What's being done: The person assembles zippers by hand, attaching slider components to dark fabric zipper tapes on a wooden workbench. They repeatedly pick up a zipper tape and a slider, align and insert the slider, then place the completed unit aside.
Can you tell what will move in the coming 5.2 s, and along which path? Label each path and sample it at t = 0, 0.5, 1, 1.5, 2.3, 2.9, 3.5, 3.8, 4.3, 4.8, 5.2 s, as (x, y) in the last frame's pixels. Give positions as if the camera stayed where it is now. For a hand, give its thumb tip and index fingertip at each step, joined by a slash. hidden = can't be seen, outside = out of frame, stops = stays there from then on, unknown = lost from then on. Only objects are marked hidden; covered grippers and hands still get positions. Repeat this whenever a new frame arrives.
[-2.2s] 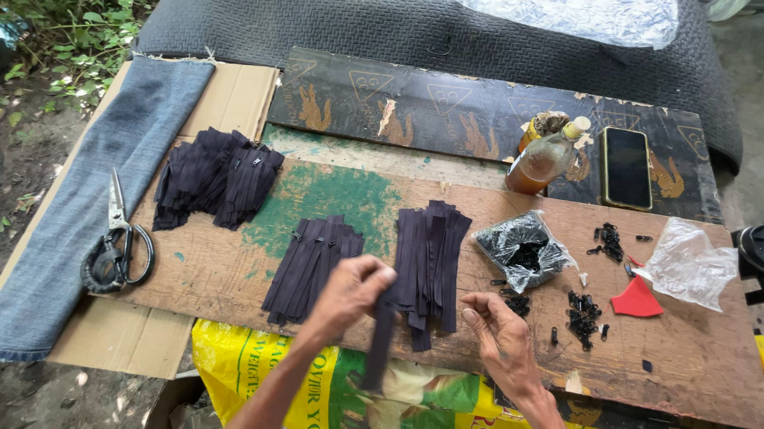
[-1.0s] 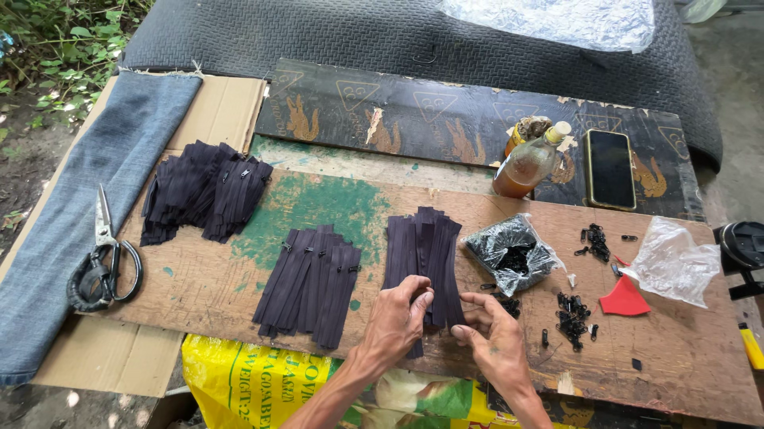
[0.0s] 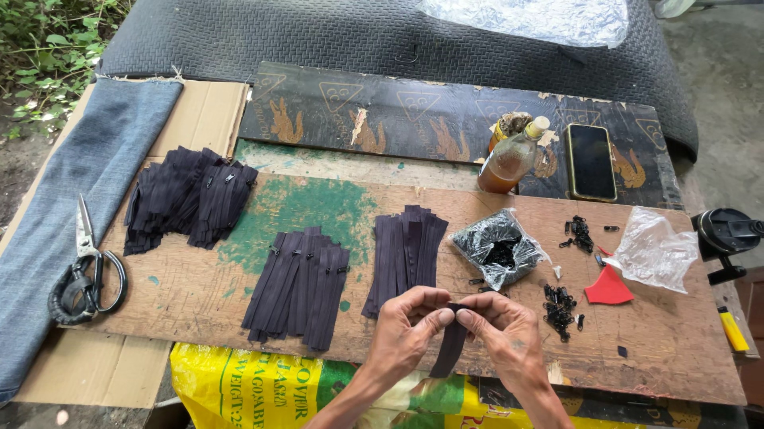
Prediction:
dark zipper tape: (451, 341) (450, 342) (451, 341) (429, 347) (428, 342) (434, 340) (446, 352) (446, 353) (444, 355) (445, 355) (438, 336)
small black zipper slider: hidden hidden hidden hidden (477, 282) (465, 307) (463, 316) (463, 317) (461, 320) (461, 319) (449, 299)
left hand: (450, 314)/(450, 301) (452, 310)/(452, 307) (452, 307)/(454, 310) (439, 315)/(441, 310) (440, 314)/(438, 313) (440, 307)/(442, 312) (455, 320)/(458, 325) (454, 320)/(458, 326) (455, 323)/(458, 330) (455, 322)/(457, 326) (442, 302)/(446, 308)
right hand: (461, 316)/(459, 307) (463, 313)/(458, 309) (472, 300)/(467, 297) (500, 301)/(497, 295) (486, 283)/(484, 276) (474, 315)/(469, 306) (476, 318)/(471, 307) (475, 320)/(468, 310) (470, 322)/(465, 314) (466, 322)/(463, 314) (462, 310)/(455, 290)

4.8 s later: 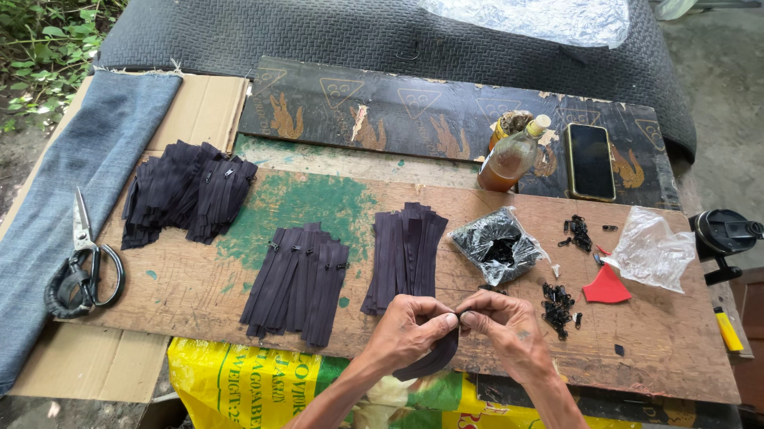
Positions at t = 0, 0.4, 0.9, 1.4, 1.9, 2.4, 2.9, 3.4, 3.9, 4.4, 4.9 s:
dark zipper tape: (443, 352) (436, 333) (438, 344) (442, 345) (449, 344) (448, 346) (449, 346) (450, 346) (450, 346) (453, 341) (458, 347)
small black zipper slider: (460, 316) (448, 296) (448, 311) (452, 315) (458, 315) stops
left hand: (454, 319)/(456, 323) (441, 299)/(445, 305) (444, 315)/(445, 320) (447, 321)/(448, 321) (449, 316)/(452, 318) (448, 316)/(456, 319) (447, 317)/(455, 317) (449, 317)/(455, 317) stops
right hand: (465, 319)/(461, 311) (461, 307)/(454, 287) (462, 327)/(462, 287) (462, 329)/(460, 291) (467, 328)/(465, 305) (467, 326)/(462, 304) (467, 325)/(461, 307) (470, 325)/(464, 303) (469, 325)/(464, 309) (467, 322)/(468, 314) (470, 324)/(472, 317)

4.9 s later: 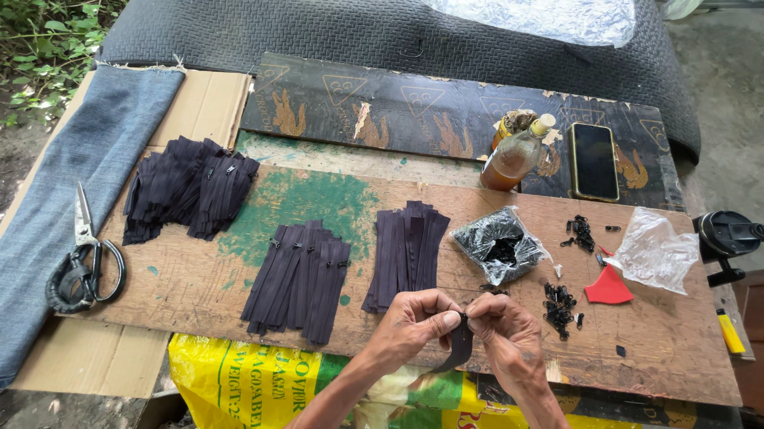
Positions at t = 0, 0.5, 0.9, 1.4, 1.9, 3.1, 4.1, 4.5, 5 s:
dark zipper tape: (460, 346) (459, 343) (456, 337) (457, 343) (456, 339) (456, 339) (458, 344) (450, 336) (445, 340)
small black zipper slider: (464, 317) (463, 315) (463, 313) (461, 317) (461, 314) (454, 310) (453, 318) (452, 328) (453, 313)
left hand: (457, 316)/(460, 319) (457, 317)/(457, 322) (455, 313)/(457, 315) (455, 318)/(457, 319) (455, 313)/(456, 318) (451, 297)/(446, 309) (449, 306)/(446, 317) (446, 299)/(443, 310) (452, 322)/(448, 293)
right hand: (472, 323)/(474, 317) (469, 320)/(470, 317) (467, 321)/(475, 314) (467, 322)/(467, 316) (467, 319)/(469, 312) (464, 315)/(461, 309) (461, 317)/(460, 312) (461, 328)/(457, 323) (457, 320)/(457, 312)

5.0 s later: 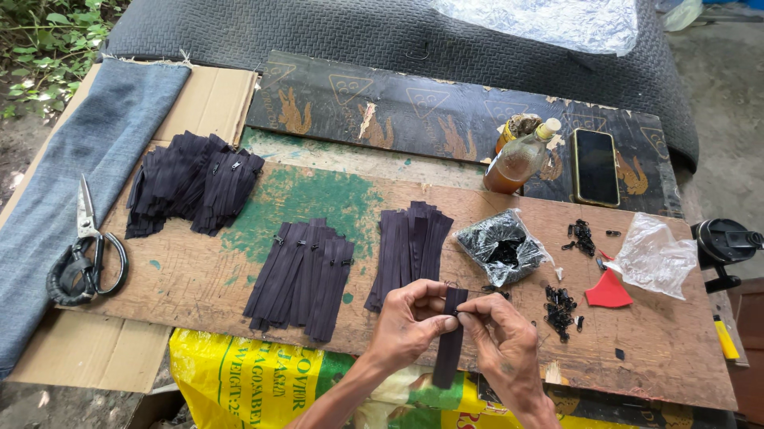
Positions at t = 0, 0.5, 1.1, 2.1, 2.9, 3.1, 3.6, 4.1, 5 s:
dark zipper tape: (450, 340) (456, 341) (463, 330) (458, 325) (434, 288) (433, 289) (461, 325) (466, 344) (458, 333)
left hand: (457, 322)/(454, 294) (463, 329)/(467, 302) (454, 304)/(463, 299) (456, 285)/(454, 305) (411, 253)/(410, 254) (387, 260)/(391, 264) (454, 331)/(448, 304) (462, 321)/(462, 311) (456, 307)/(457, 300)
right hand: (463, 320)/(463, 312) (472, 307)/(473, 304) (464, 304)/(464, 301) (463, 301)/(464, 296) (458, 319)/(452, 316) (480, 313)/(479, 305) (469, 328)/(473, 299) (473, 325)/(472, 312) (476, 304)/(473, 298)

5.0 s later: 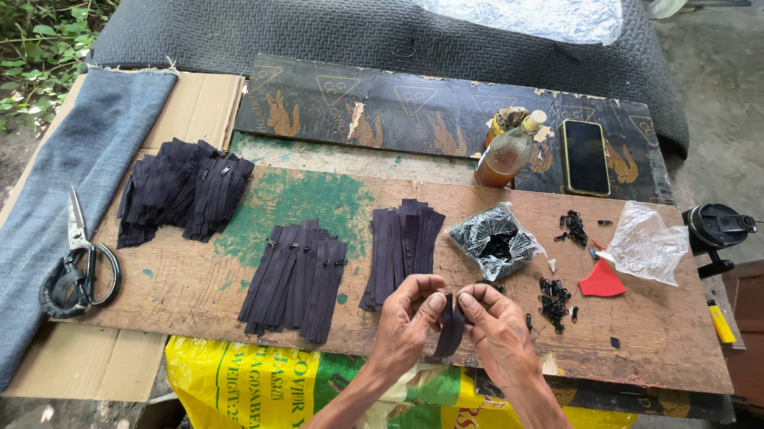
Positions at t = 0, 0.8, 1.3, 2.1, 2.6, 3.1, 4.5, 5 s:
dark zipper tape: (450, 330) (423, 338) (427, 342) (440, 354) (439, 355) (438, 350) stops
small black zipper slider: hidden hidden (474, 312) (456, 316) (455, 317) (452, 312) (448, 314) (447, 317)
left hand: (446, 303)/(447, 297) (429, 309)/(432, 309) (432, 308)/(437, 306) (446, 320)/(451, 324) (447, 322)/(449, 328) (445, 317)/(449, 321) (442, 322)/(447, 325) (441, 323)/(445, 327)
right hand: (467, 300)/(464, 294) (492, 330)/(478, 318) (480, 320)/(474, 310) (467, 315)/(462, 306) (463, 318)/(457, 310) (456, 315)/(452, 308) (462, 333)/(461, 300) (461, 334)/(460, 299)

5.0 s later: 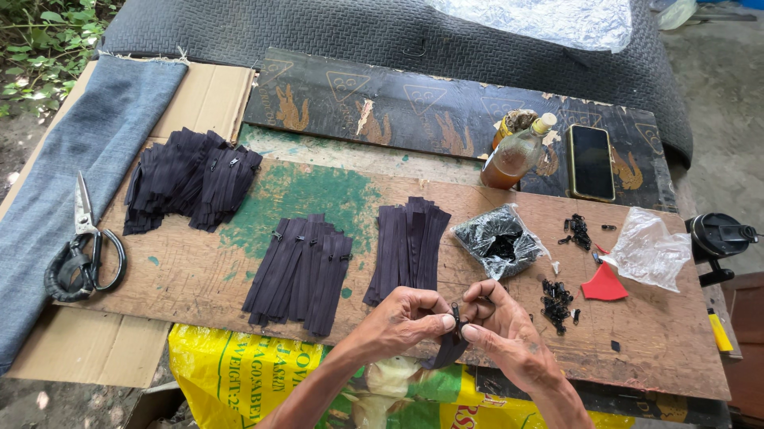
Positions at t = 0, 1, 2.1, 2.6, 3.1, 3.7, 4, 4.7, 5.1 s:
right hand: (470, 331)/(468, 297) (469, 330)/(463, 298) (471, 327)/(466, 308) (470, 326)/(467, 304) (473, 323)/(469, 307) (470, 321)/(472, 304) (470, 324)/(474, 316) (470, 324)/(472, 318) (474, 317)/(485, 303)

